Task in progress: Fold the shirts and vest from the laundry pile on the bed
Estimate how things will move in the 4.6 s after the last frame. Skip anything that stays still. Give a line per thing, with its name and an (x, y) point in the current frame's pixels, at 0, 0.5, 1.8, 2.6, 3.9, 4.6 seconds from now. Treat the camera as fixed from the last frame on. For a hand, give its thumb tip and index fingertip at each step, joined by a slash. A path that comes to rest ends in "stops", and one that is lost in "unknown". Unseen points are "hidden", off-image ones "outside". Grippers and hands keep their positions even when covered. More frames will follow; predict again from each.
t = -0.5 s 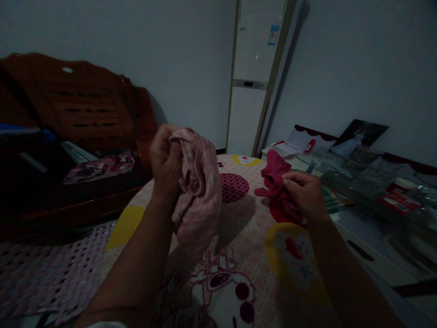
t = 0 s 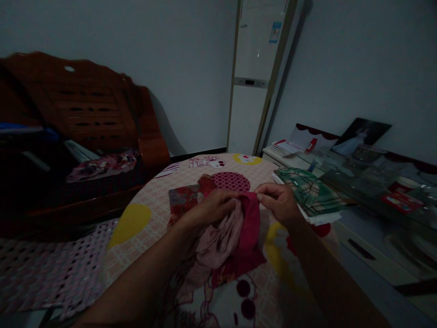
pale pink patterned garment: (215, 241) (189, 184) (173, 214) stops
magenta shirt: (247, 232) (192, 163) (177, 192) (144, 204) stops
green plaid shirt: (309, 191) (309, 191) (273, 191) (196, 189) (167, 184) (167, 184)
white printed shirt: (321, 219) (321, 219) (321, 219) (306, 192) (273, 188) (144, 127)
left hand: (229, 194)/(233, 200) (181, 152)/(187, 148) (201, 182)/(205, 173) (182, 164)/(188, 156) (226, 195)/(230, 169) (164, 155)/(164, 143)
right hand: (258, 194)/(257, 197) (254, 203)/(252, 203) (280, 184)/(279, 183) (299, 194)/(298, 190) (277, 200)/(276, 199) (288, 194)/(287, 196)

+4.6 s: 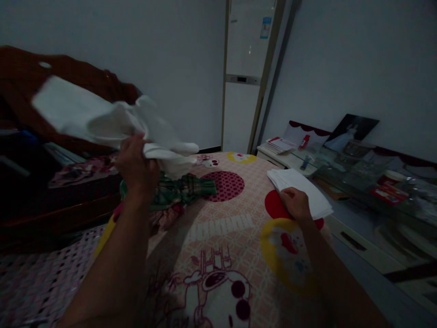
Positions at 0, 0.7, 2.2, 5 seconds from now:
white printed shirt: (123, 128) (163, 189) hidden hidden
white shirt: (300, 190) (296, 190) (156, 192) (182, 204)
white shirt with black lettering: hidden hidden (297, 191) (134, 186)
left hand: (151, 157)/(150, 144) (172, 187)/(170, 176) (157, 184)/(161, 174) (176, 183)/(183, 179)
right hand: (281, 192)/(281, 194) (304, 194)/(303, 195) (305, 201)/(304, 200) (293, 199)/(292, 200)

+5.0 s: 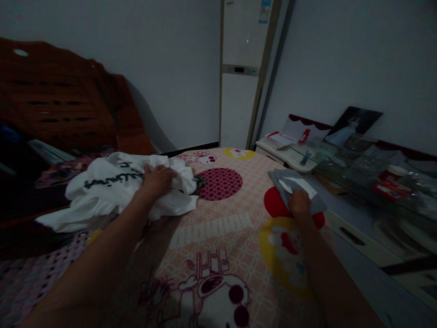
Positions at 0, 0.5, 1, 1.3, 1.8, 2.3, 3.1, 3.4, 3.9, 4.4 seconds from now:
gray vest with white sleeves: (297, 190) (296, 190) (259, 181) (252, 187) (251, 197) (243, 195) (237, 177) (237, 176) (227, 186) (231, 187)
left hand: (170, 181)/(178, 176) (169, 188)/(180, 181) (219, 186)/(221, 171) (227, 192)/(232, 186) (235, 196)/(234, 184) (229, 195)/(231, 196) (170, 157)/(170, 158) (146, 151)/(152, 154) (182, 161)/(179, 152) (218, 226)/(232, 211)
right hand: (293, 196)/(292, 197) (294, 193)/(291, 190) (283, 160)/(284, 155) (279, 158)/(279, 152) (259, 171)/(258, 167) (246, 194)/(251, 195) (297, 160)/(297, 163) unknown

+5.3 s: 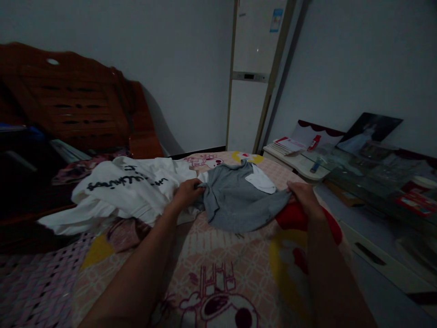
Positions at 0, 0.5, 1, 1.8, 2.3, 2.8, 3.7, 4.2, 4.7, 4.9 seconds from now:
gray vest with white sleeves: (240, 197) (242, 198) (243, 198) (241, 234) (237, 233) (240, 231) (238, 232) (238, 230) (239, 227) (239, 226)
left hand: (203, 189)/(202, 188) (209, 204)/(221, 204) (210, 199)/(212, 197) (204, 185)/(203, 184) (197, 191)/(194, 191) (191, 177)/(196, 175) (191, 175)/(193, 162) (225, 199)/(222, 187) stops
right hand: (286, 187)/(288, 191) (279, 200)/(276, 196) (277, 199)/(279, 197) (294, 184)/(291, 185) (273, 195)/(268, 193) (288, 186)/(291, 188) (298, 191)/(296, 187) (286, 190)/(283, 183) (290, 207)/(296, 212) (287, 225)/(300, 233)

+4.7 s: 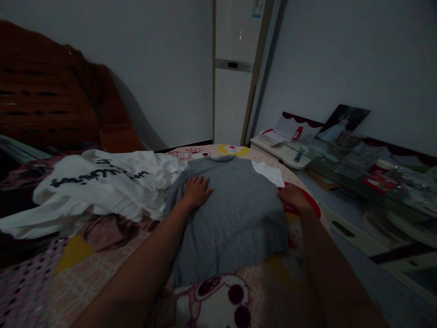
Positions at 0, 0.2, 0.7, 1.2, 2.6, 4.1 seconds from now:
gray vest with white sleeves: (229, 217) (229, 215) (232, 215) (235, 216) (238, 213) (237, 216)
left hand: (212, 188)/(208, 179) (212, 188)/(209, 179) (212, 188)/(209, 179) (212, 188)/(209, 179) (178, 184)/(179, 182) (189, 167)/(190, 173)
right hand: (276, 194)/(281, 197) (273, 209)/(285, 215) (283, 209)/(286, 213) (271, 189)/(272, 190) (178, 272)/(165, 274) (193, 218)/(189, 205)

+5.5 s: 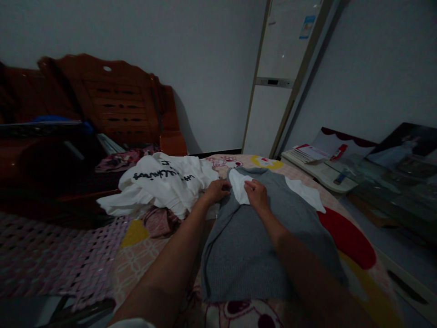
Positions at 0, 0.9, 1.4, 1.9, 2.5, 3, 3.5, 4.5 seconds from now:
gray vest with white sleeves: (266, 232) (272, 232) (274, 231) (278, 230) (280, 231) stops
left hand: (227, 194)/(231, 188) (237, 199)/(240, 189) (235, 200)/(241, 190) (235, 199)/(239, 189) (235, 198)/(236, 189) stops
right hand: (244, 186)/(242, 183) (260, 191)/(253, 183) (265, 193)/(259, 184) (254, 221)/(252, 221) (250, 217)/(251, 217) (254, 266)/(235, 257) (260, 257)/(257, 259) (255, 251)/(261, 254)

